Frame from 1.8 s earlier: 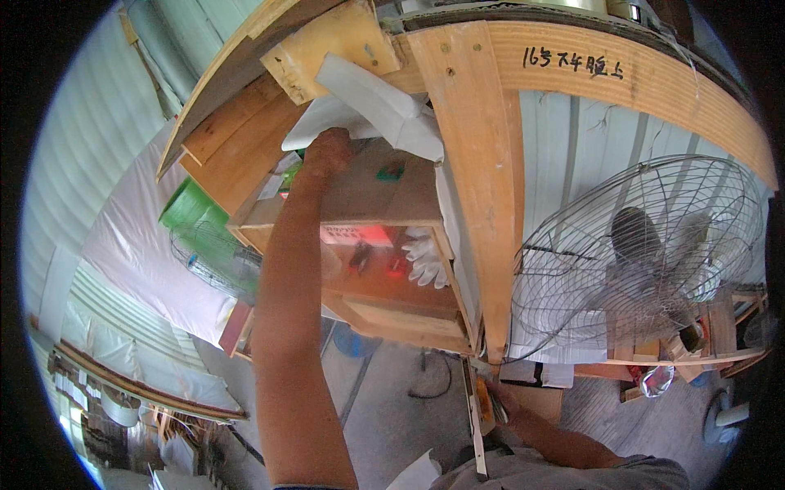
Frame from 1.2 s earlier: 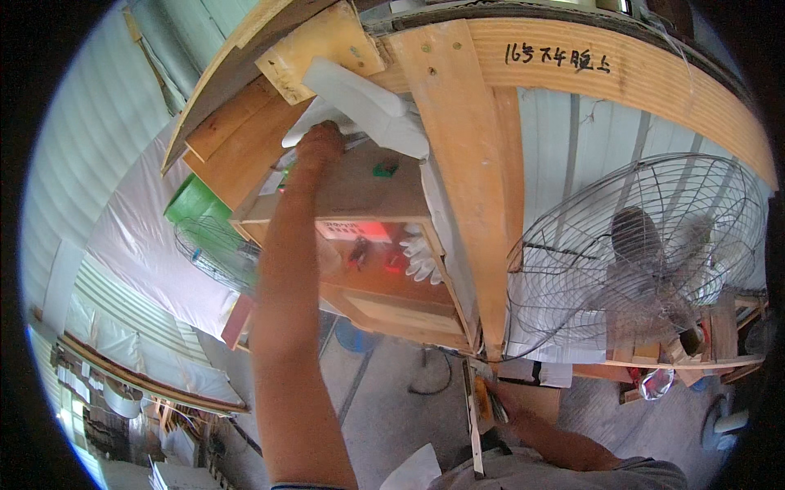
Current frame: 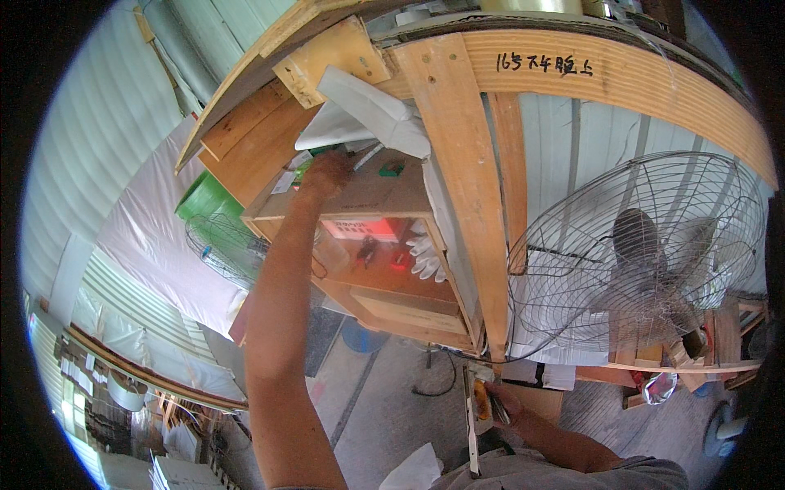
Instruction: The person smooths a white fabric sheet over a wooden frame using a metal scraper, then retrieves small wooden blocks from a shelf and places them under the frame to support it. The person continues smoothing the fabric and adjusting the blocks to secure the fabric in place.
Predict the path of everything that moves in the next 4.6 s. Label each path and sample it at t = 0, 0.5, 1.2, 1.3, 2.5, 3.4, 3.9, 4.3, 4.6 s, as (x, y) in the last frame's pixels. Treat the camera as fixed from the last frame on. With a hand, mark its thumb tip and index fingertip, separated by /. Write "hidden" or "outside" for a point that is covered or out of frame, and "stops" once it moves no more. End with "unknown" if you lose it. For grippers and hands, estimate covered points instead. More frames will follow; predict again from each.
metal staple gun with yellow grip: (478, 402) (477, 403) (489, 411) (492, 410) (438, 452) outside outside outside outside
strip of metal staples: (365, 158) (341, 149) (303, 178) (307, 194) outside hidden hidden hidden hidden
left hand: (347, 171)/(343, 167) (319, 156)/(315, 155) (279, 193)/(287, 195) (284, 219)/(293, 221) outside outside outside outside outside
right hand: (490, 382)/(475, 392) (484, 389)/(471, 397) (494, 393)/(484, 401) (496, 390)/(485, 400) (438, 429)/(426, 443) outside outside outside outside

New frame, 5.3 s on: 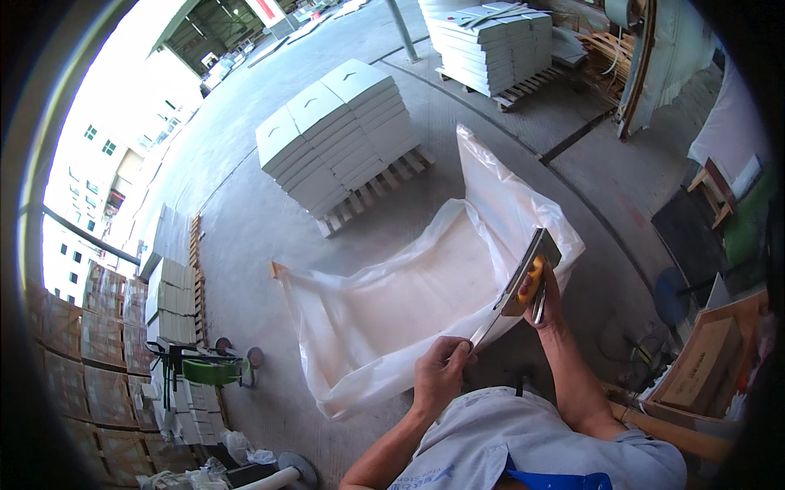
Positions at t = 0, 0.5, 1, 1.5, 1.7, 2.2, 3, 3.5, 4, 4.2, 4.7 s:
metal staple gun with yellow grip: (530, 277) (427, 308) (461, 299) (440, 283) (424, 302) (382, 378) (378, 399) (376, 396) (378, 398) (379, 400) (420, 351)
translucent white plastic sheet: (417, 292) (417, 292) (417, 292) (417, 292) (421, 327) (413, 364) (408, 381) (404, 381) (404, 382) (406, 383) (400, 375)
left hand: (466, 342)/(469, 343) (370, 308)/(389, 297) (412, 373)/(416, 376) (341, 363)/(345, 365) (324, 362)/(323, 359) (314, 376)/(307, 377) (312, 379)/(299, 384) (310, 381)/(298, 384) (308, 386)/(300, 389) (308, 388)/(300, 392) (337, 356)/(330, 353)
right hand: (548, 265)/(532, 261) (445, 300)/(427, 301) (472, 289)/(464, 295) (443, 270)/(440, 276) (423, 288)/(423, 296) (382, 365)/(382, 372) (377, 390)/(376, 395) (378, 389)/(376, 393) (378, 389)/(378, 395) (378, 391)/(379, 396) (418, 344)/(420, 351)

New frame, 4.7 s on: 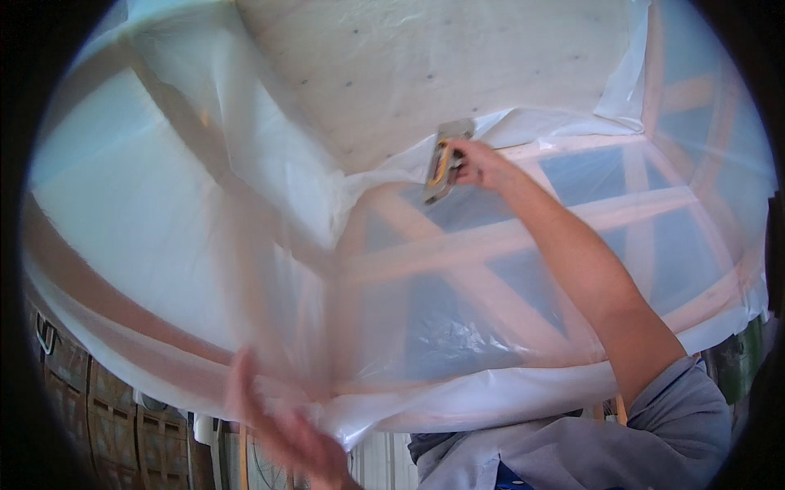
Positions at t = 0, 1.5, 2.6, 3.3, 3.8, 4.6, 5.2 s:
metal staple gun with yellow grip: (444, 160) (419, 173) (498, 130) (501, 122) (501, 126) (452, 169) (443, 176)
translucent white plastic sheet: (392, 214) (433, 195) (455, 175) (452, 168) (445, 189) (459, 188) (455, 188)
left hand: (288, 380)/(247, 355) (409, 227)/(400, 223) (417, 199)/(413, 200) (401, 169)/(394, 155) (380, 223)/(381, 220) (421, 204)/(417, 202) (419, 196)/(416, 199)
right hand: (445, 145)/(440, 156) (440, 182)/(441, 178) (500, 129)/(502, 138) (502, 123)/(508, 133) (501, 126)/(506, 133) (445, 168)/(447, 169) (435, 178)/(434, 178)

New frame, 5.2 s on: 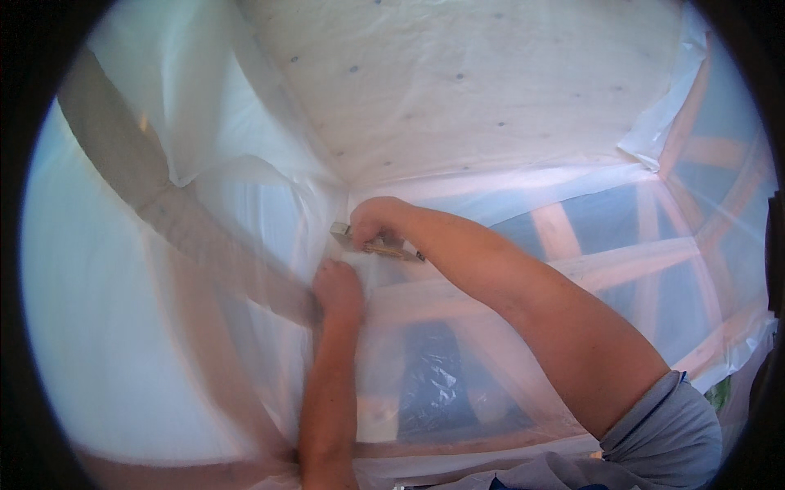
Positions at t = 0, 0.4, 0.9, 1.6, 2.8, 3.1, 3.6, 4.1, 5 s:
metal staple gun with yellow grip: (378, 244) (378, 242) (374, 249) (483, 137) (593, 219) (596, 216) (692, 292) (741, 337) (729, 347)
translucent white plastic sheet: (392, 269) (393, 266) (392, 280) (425, 214) (540, 184) (540, 175) (618, 193) (648, 191) (654, 178)
left hand: (343, 271)/(341, 272) (352, 265)/(347, 267) (347, 265)/(343, 270) (359, 264)/(349, 250) (548, 232)/(547, 227) (540, 227)/(537, 216) (576, 259)/(565, 245) (588, 288)/(574, 267) (643, 204)/(635, 198)
right hand: (360, 253)/(365, 243) (362, 248)/(369, 240) (356, 256)/(363, 249) (478, 132)/(481, 149) (582, 215)/(591, 218) (587, 205)/(591, 207) (684, 320)/(683, 308) (730, 357)/(732, 341) (725, 355)/(725, 347)

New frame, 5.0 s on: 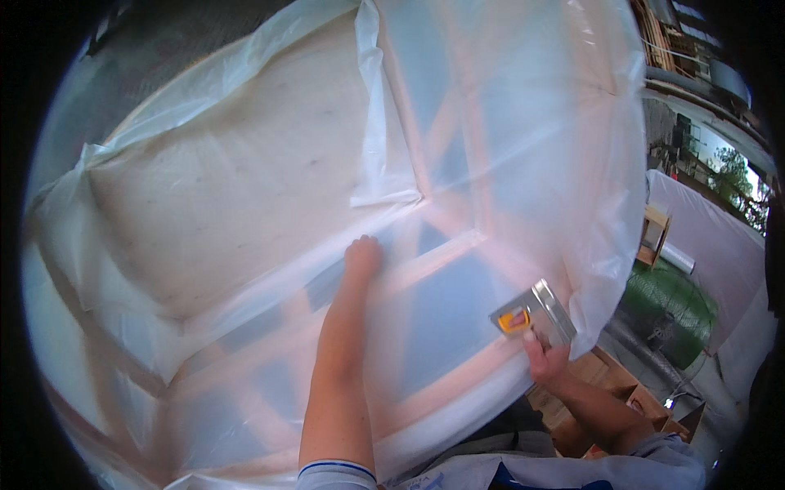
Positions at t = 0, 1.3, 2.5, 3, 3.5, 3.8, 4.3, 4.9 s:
metal staple gun with yellow grip: (532, 318) (532, 322) (433, 213) (394, 210) (466, 333) (567, 337) (621, 265) (316, 117)
translucent white plastic sheet: (343, 227) (358, 229) (354, 224) (276, 282) stops
left hand: (376, 249)/(372, 248) (413, 229)/(413, 223) (408, 232)/(408, 226) (361, 264)/(355, 261) (430, 374)/(420, 376) (431, 389)/(421, 390) (433, 377)/(419, 381) (325, 256)/(328, 268)
right hand: (528, 332)/(522, 323) (521, 335)/(516, 324) (418, 206)/(428, 209) (382, 209)/(399, 216) (475, 350)/(472, 335) (582, 348)/(557, 333) (647, 270)/(603, 259) (345, 109)/(351, 96)

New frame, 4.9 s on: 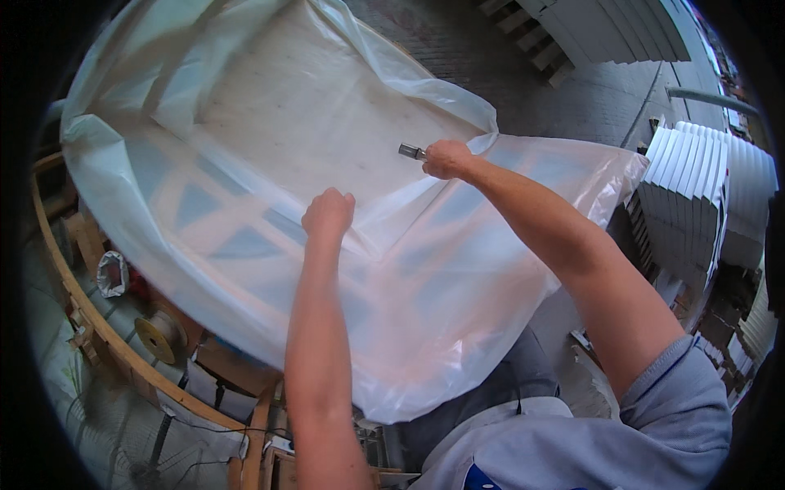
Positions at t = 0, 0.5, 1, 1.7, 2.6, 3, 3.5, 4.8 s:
metal staple gun with yellow grip: (417, 153) (435, 154) (434, 163) (403, 214) (394, 278) (394, 240) (458, 121) (455, 196)
translucent white plastic sheet: (356, 208) (382, 245) (377, 252) (383, 265) (372, 269) (378, 261) (400, 243) (393, 236)
left hand: (346, 196)/(335, 205) (355, 221)/(340, 227) (359, 248)/(363, 243) (393, 295)/(392, 297) (396, 295)/(397, 301) (402, 278)/(398, 283) (438, 215)/(431, 215) (429, 224)/(428, 222)
right hand: (430, 165)/(437, 165) (434, 159)/(445, 161) (432, 164)/(444, 171) (400, 219)/(410, 216) (391, 284)/(394, 282) (386, 246)/(395, 245) (445, 119)/(459, 121) (442, 201)/(452, 196)

